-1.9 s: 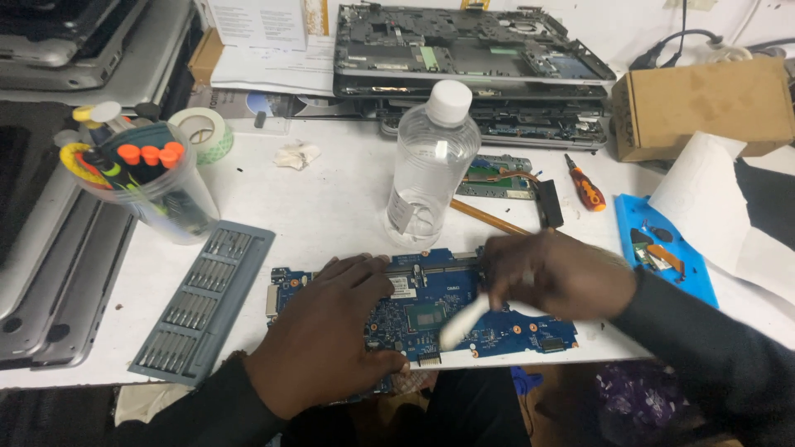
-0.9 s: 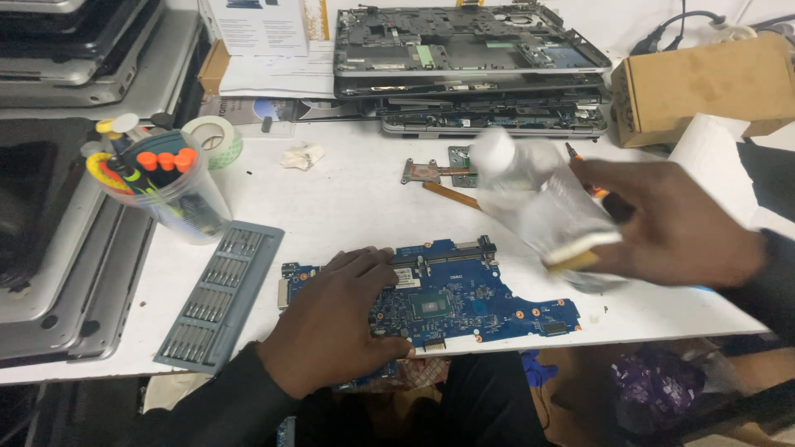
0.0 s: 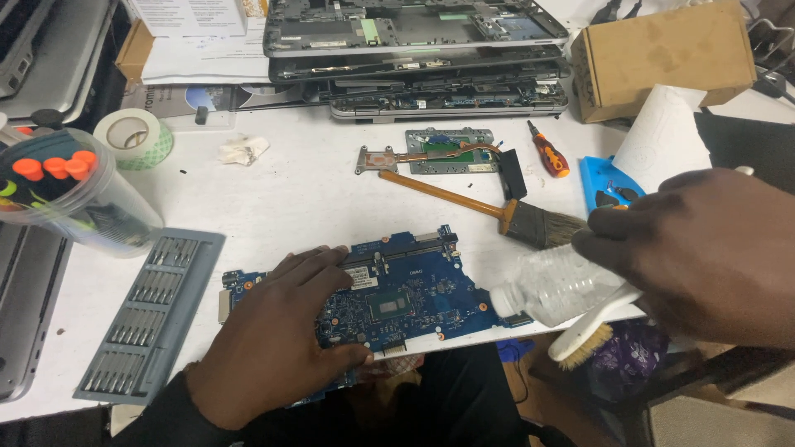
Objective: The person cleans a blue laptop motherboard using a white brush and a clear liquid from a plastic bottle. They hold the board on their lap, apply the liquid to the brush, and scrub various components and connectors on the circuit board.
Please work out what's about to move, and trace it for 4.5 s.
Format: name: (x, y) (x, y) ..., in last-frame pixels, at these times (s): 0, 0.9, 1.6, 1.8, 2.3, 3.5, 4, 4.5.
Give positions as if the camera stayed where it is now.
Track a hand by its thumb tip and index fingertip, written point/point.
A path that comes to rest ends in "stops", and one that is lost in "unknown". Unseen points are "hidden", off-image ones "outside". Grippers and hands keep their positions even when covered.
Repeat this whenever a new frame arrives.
white cleaning brush: (611, 310) (595, 295) (590, 289) (596, 307) (599, 318) (413, 184) (506, 284) (461, 298)
clear plastic bottle with white cap: (565, 281) (554, 269) (551, 263) (553, 277) (556, 286) (390, 142) (405, 138) (405, 138)
right hand: (633, 269)/(585, 244) (629, 270)/(583, 237) (631, 271)/(584, 233) (632, 282)/(591, 253) (640, 312)/(587, 259) (386, 204)/(399, 121) (523, 290)/(511, 283) (503, 291)/(487, 291)

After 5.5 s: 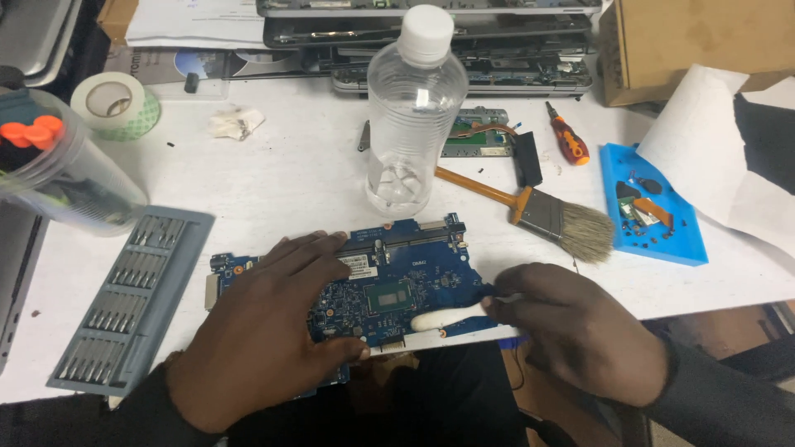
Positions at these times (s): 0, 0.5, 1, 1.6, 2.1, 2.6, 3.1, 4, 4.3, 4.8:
white cleaning brush: (467, 313) (534, 304) (470, 327) (499, 281) (502, 276) (485, 294) (499, 276) (511, 287) (528, 287) (481, 279)
right hand: (536, 326)/(498, 300) (602, 321)/(546, 302) (545, 333)/(494, 315) (542, 300)/(510, 281) (550, 291)/(514, 280) (544, 299)/(506, 278) (559, 293)/(525, 269) (567, 314)/(533, 287) (585, 307)/(547, 285) (543, 296)/(503, 278)

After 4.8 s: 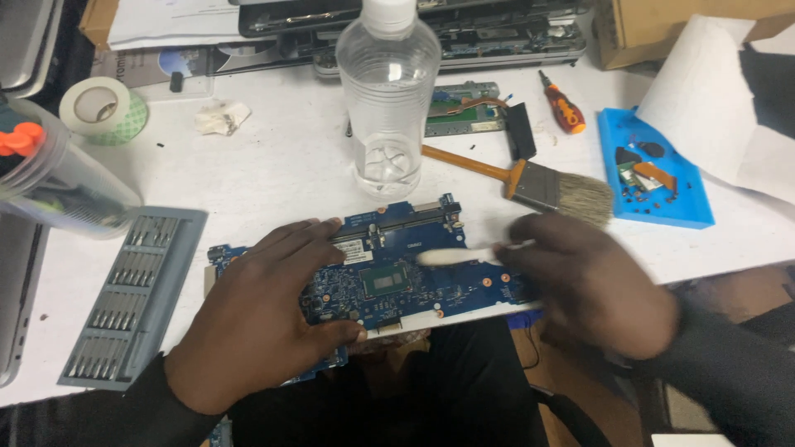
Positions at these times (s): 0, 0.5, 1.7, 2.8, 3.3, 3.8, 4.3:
white cleaning brush: (475, 256) (479, 293) (503, 308) (453, 106) (580, 168) (697, 292) (685, 297)
clear plastic bottle with white cap: (388, 94) (388, 94) (388, 94) (388, 94) (541, 97) (641, 262) (639, 261)
left hand: (356, 331)/(342, 260) (355, 330)/(343, 261) (354, 328)/(341, 260) (357, 330)/(343, 258) (348, 340)/(342, 250) (506, 438)/(495, 346) (498, 407)/(491, 333)
right hand: (538, 268)/(496, 253) (541, 315)/(507, 288) (553, 310)/(514, 295) (419, 174)/(433, 77) (532, 197)/(545, 56) (708, 310)/(665, 212) (712, 300)/(661, 213)

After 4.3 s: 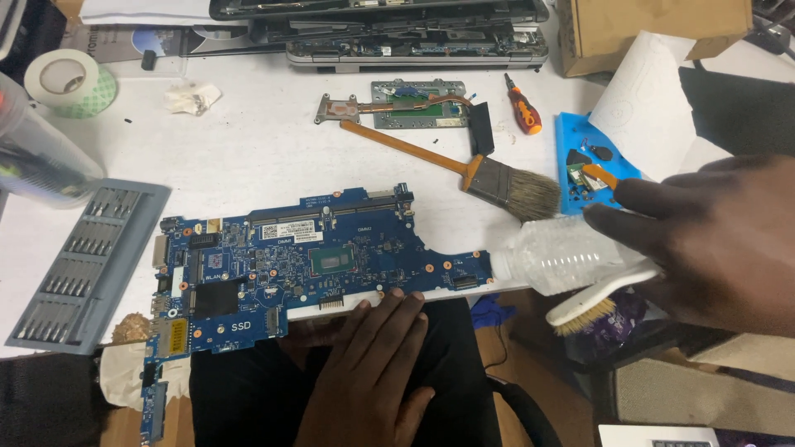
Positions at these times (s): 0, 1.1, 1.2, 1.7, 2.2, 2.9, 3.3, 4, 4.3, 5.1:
blue laptop motherboard: (301, 263) (300, 264) (301, 265) (299, 264) (295, 266) (293, 268) (293, 269) (295, 265) (279, 272) (282, 265)
white cleaning brush: (609, 289) (616, 293) (606, 291) (583, 266) (496, 177) (487, 274) (479, 273) (449, 252) (454, 260) (455, 271)
clear plastic bottle with white cap: (571, 256) (577, 253) (569, 253) (549, 234) (471, 137) (497, 145) stops
left hand: (434, 387)/(429, 317) (437, 380)/(429, 318) (438, 379)/(428, 318) (437, 381)/(429, 319) (431, 388)/(424, 318) (432, 382)/(423, 308) (430, 381)/(424, 308) (427, 379)/(422, 305) (422, 309)/(381, 229) (422, 290)/(358, 209)
right hand: (632, 293)/(590, 211) (635, 300)/(600, 211) (627, 298)/(589, 212) (601, 272)/(570, 193) (454, 196)/(473, 116) (519, 277)/(503, 272) (510, 272)/(498, 274) (470, 260)/(463, 255) (474, 267)/(468, 259) (485, 275)/(478, 272)

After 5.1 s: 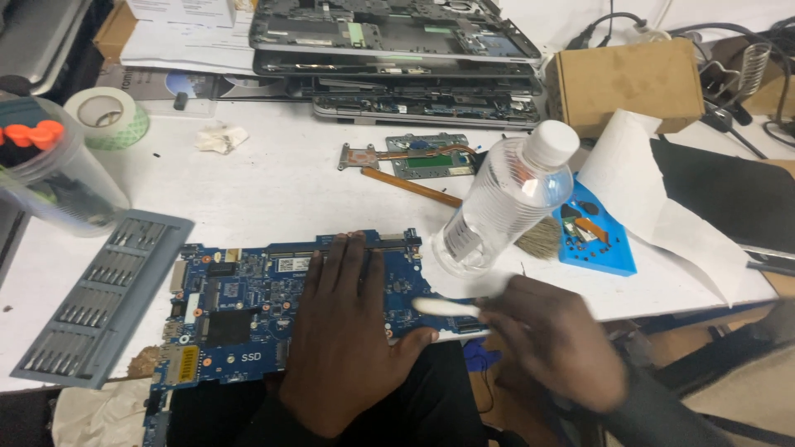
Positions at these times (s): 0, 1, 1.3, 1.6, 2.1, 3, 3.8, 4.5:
blue laptop motherboard: (306, 298) (305, 302) (303, 301) (303, 300) (304, 299) (325, 301) (331, 296) (332, 295)
white cleaning brush: (466, 310) (494, 328) (551, 336) (564, 319) (520, 331) (538, 305) (533, 305) (517, 317)
left hand: (435, 328)/(378, 248) (435, 329)/(380, 249) (436, 331)/(380, 249) (436, 332)/(381, 249) (436, 331)/(381, 249) (476, 343)/(467, 310) (474, 326)/(471, 328) (462, 329)/(453, 332)
right hand: (495, 314)/(486, 312) (528, 333)/(511, 320) (571, 345)/(562, 331) (586, 335)/(574, 324) (543, 338)/(530, 330) (566, 315)/(541, 310) (558, 317)/(540, 305) (561, 319)/(531, 317)

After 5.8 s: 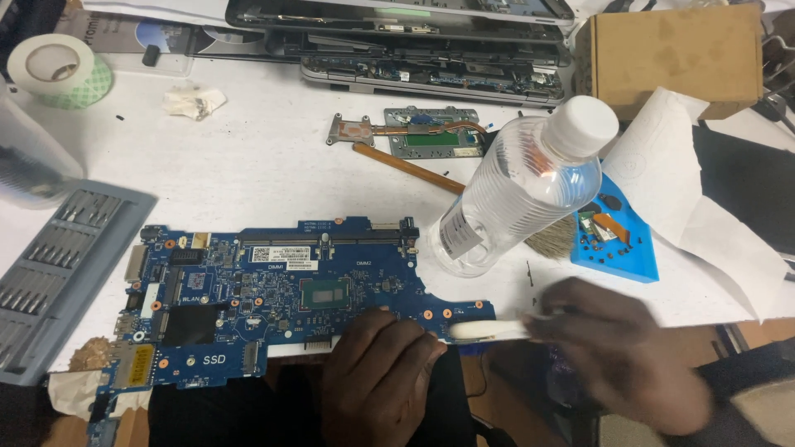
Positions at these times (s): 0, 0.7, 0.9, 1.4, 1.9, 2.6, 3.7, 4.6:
blue laptop motherboard: (292, 296) (285, 298) (288, 298) (282, 303) (254, 316) (255, 315) (220, 336) (176, 351)
white cleaning brush: (512, 329) (504, 345) (579, 327) (624, 310) (537, 343) (479, 357) (479, 286) (377, 352)
clear plastic bottle with white cap: (522, 189) (522, 189) (522, 189) (522, 189) (522, 189) (522, 189) (435, 236) (336, 323)
left hand: (446, 343)/(433, 344) (435, 342)/(425, 347) (438, 344)/(428, 347) (428, 342)/(422, 351) outside (213, 373)/(246, 388) (207, 381)/(222, 383) (229, 399)/(222, 403)
right hand: (564, 343)/(537, 334) (545, 355)/(521, 346) (628, 368)/(600, 343) (660, 369)/(643, 335) (504, 352)/(513, 326) (472, 365)/(456, 309) (466, 308)/(414, 188) (400, 386)/(333, 264)

